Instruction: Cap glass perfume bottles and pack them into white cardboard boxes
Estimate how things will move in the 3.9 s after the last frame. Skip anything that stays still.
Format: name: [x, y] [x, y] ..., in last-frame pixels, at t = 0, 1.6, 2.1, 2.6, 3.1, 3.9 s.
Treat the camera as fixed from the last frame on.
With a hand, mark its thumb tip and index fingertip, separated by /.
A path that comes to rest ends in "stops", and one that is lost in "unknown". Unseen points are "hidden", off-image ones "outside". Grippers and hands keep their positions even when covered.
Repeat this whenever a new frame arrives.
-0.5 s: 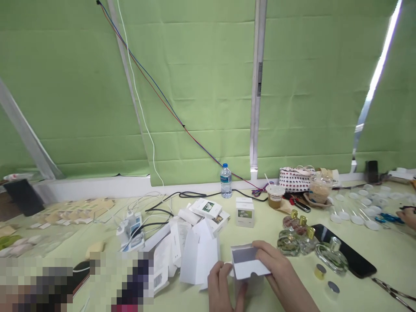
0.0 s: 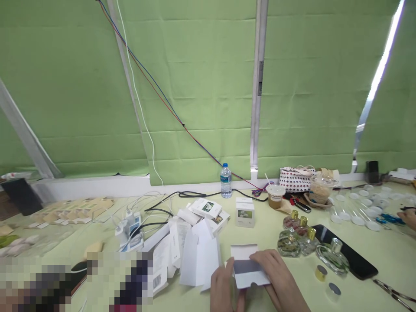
open white cardboard box: [247, 281] [244, 276] [245, 275] [244, 274] [245, 273] [244, 270]
left hand: [231, 282]/[231, 263] [232, 282]/[234, 265] [226, 279]/[241, 277] [235, 279]/[241, 272] unknown
right hand: [266, 274]/[250, 265] [263, 295]/[253, 269] [264, 280]/[253, 281] [261, 292]/[253, 274] [260, 277]/[255, 283] [260, 283]/[250, 273]

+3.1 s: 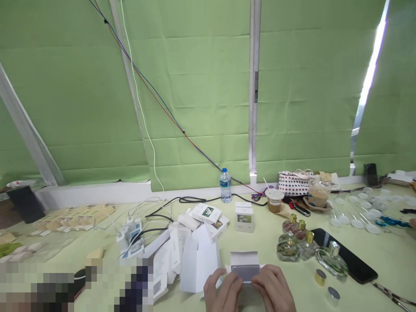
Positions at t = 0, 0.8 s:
right hand: [259, 281]/[254, 287] [259, 288]/[249, 277]

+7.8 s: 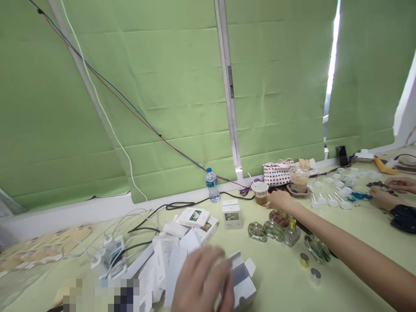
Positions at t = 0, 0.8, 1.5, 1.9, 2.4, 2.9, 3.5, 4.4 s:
pink glass perfume bottle: [278, 217] [265, 212] [260, 207] [255, 211] [254, 210] stops
pink glass perfume bottle: [283, 223] [283, 223] [283, 223] [283, 223] [279, 220] [282, 211] [278, 211] [272, 212]
gold bottle cap: hidden hidden [272, 200] [275, 210] [276, 209] hidden hidden hidden
right hand: [265, 206]/[264, 199] [262, 206]/[260, 203] [270, 199]/[267, 197] [270, 209]/[266, 205] [276, 208]/[274, 205] [284, 212]/[281, 208] [282, 208]/[279, 205] [282, 206]/[280, 203]

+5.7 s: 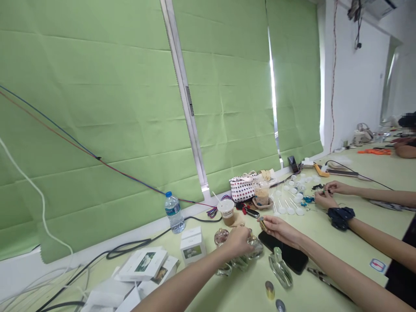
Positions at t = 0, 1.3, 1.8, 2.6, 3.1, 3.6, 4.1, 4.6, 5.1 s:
clear glass perfume bottle: [254, 249] [247, 251] [248, 253] stops
green glass perfume bottle: [281, 270] [281, 270] [283, 274] [285, 262] [275, 248] [268, 288] outside outside [253, 301]
silver bottle cap: [278, 253] [278, 253] hidden hidden [292, 263] [276, 264] [273, 277] hidden hidden
gold bottle cap: [263, 224] [257, 240] [259, 247] stops
left hand: [252, 248]/[249, 242] [241, 233]/[235, 234] [252, 271]/[252, 269] [288, 268]/[281, 258] [279, 248]/[272, 249] [262, 286]/[262, 274] outside outside outside
right hand: [262, 222]/[258, 223] [253, 234]/[250, 229] [271, 252]/[267, 250] [274, 254]/[274, 247] [301, 259]/[287, 256] [270, 267]/[271, 267] [274, 284]/[268, 284] [264, 310]/[249, 296] [270, 272]/[268, 278]

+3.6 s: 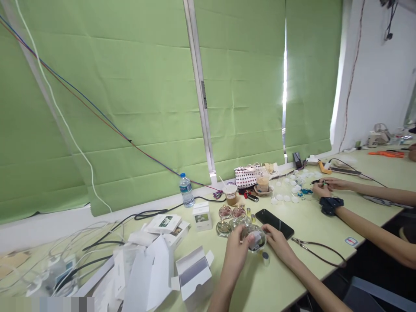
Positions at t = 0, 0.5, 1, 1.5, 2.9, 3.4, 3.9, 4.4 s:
green glass perfume bottle: [255, 239] [238, 257] [245, 258] [243, 250] stops
green glass perfume bottle: [235, 224] [235, 224] [235, 224] [235, 224] [238, 232] [237, 221] [240, 295] [229, 308]
silver bottle cap: [265, 257] [265, 257] [265, 257] [265, 257] [265, 257] [265, 257] [265, 257] [273, 252]
silver bottle cap: [265, 231] [260, 235] hidden hidden hidden hidden [260, 238] [260, 238]
left hand: [251, 237]/[251, 232] [238, 260]/[242, 258] [251, 294]/[234, 258] outside/[246, 294] unknown
right hand: [260, 232]/[261, 233] [260, 239]/[256, 241] [251, 256]/[241, 248] [258, 233]/[257, 237] [236, 228]/[237, 222] [238, 217]/[240, 213] [250, 293]/[234, 288] [274, 253]/[274, 241]

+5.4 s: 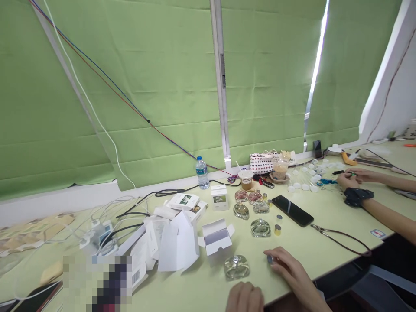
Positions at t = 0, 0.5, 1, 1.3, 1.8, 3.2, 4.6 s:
green glass perfume bottle: [237, 268] [237, 268] [238, 267] [238, 268] [252, 269] [262, 275] [264, 278]
silver bottle cap: [270, 259] [268, 259] [283, 247] stops
small silver spray nozzle: hidden hidden [269, 261] [265, 262] [262, 249] stops
right hand: [272, 263]/[266, 259] [273, 261]/[262, 258] [276, 263]/[272, 258] [265, 261]/[263, 268] [263, 243]/[262, 251] stops

